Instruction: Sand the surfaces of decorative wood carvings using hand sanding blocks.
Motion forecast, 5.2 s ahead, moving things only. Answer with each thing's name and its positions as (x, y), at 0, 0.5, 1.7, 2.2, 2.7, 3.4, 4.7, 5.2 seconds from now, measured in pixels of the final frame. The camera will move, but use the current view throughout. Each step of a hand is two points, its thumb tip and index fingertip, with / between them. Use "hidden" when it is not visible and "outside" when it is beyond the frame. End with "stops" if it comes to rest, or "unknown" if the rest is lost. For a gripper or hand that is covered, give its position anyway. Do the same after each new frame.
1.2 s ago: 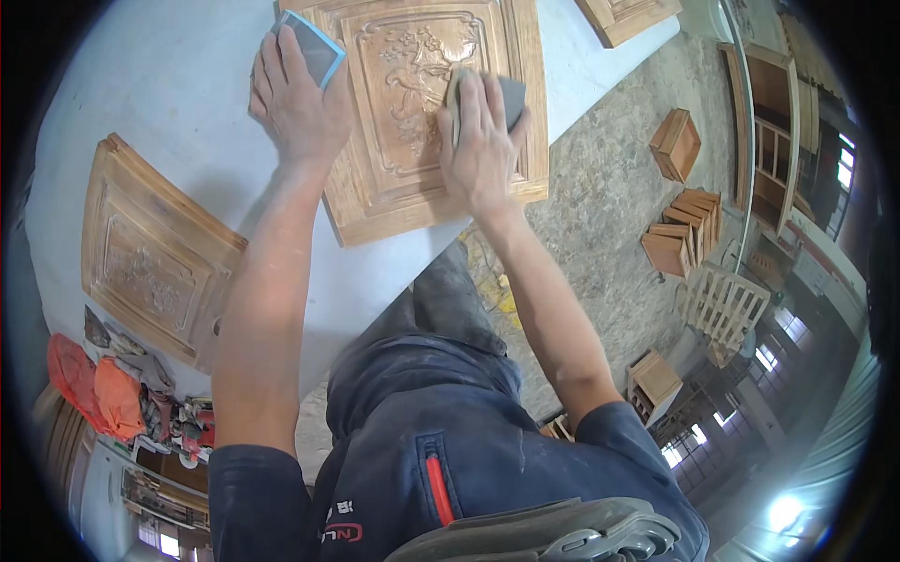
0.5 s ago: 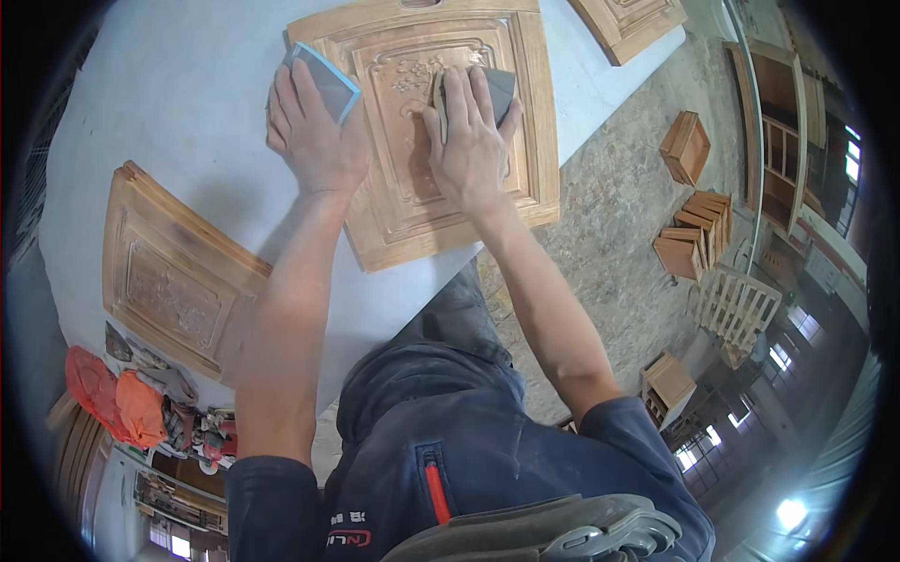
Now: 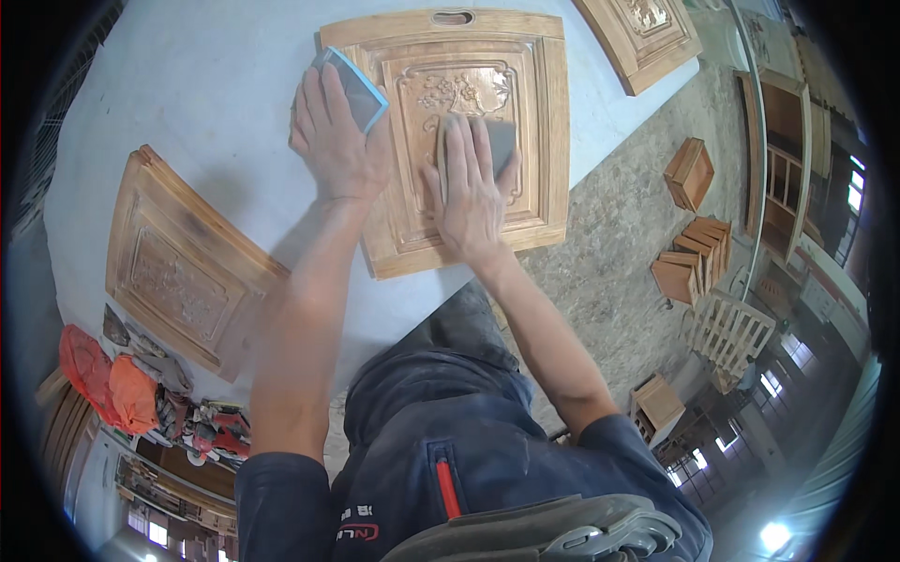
blue-edged sanding block: (352, 90) hidden (355, 78) (366, 161) (356, 115) (349, 179) (320, 184) (323, 195)
grey-green sanding block: (477, 149) (512, 91) (544, 96) (544, 179) (542, 176) (538, 171) (428, 208) (416, 202)
carved wooden panel with handle slot: (453, 133) hidden (460, 134) (457, 125) (456, 119) (455, 111) (448, 123) (458, 121)
right hand: (423, 151)/(450, 105) (464, 122)/(492, 80) (499, 116)/(524, 83) (503, 192)/(527, 160) unknown

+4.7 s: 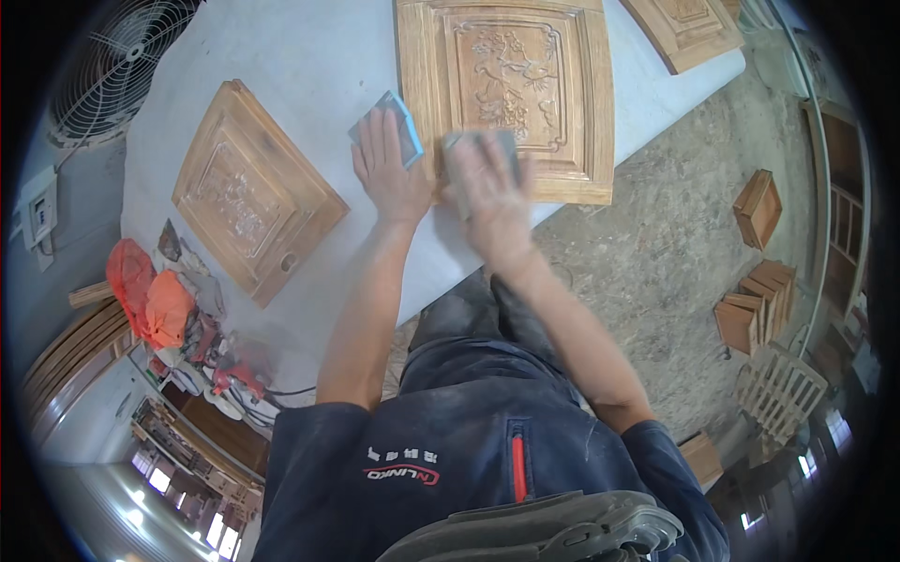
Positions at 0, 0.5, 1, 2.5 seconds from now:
blue-edged sanding block: (387, 131) (388, 142) (396, 147) (403, 80)
grey-green sanding block: (481, 160) (470, 152) (467, 52) (544, 29)
left hand: (418, 151)/(392, 113) (425, 161)/(390, 124) (429, 164)/(397, 127) (438, 92)/(397, 57)
right hand: (462, 185)/(466, 142) (430, 167)/(443, 128) (422, 87)/(438, 51) (487, 50)/(503, 24)

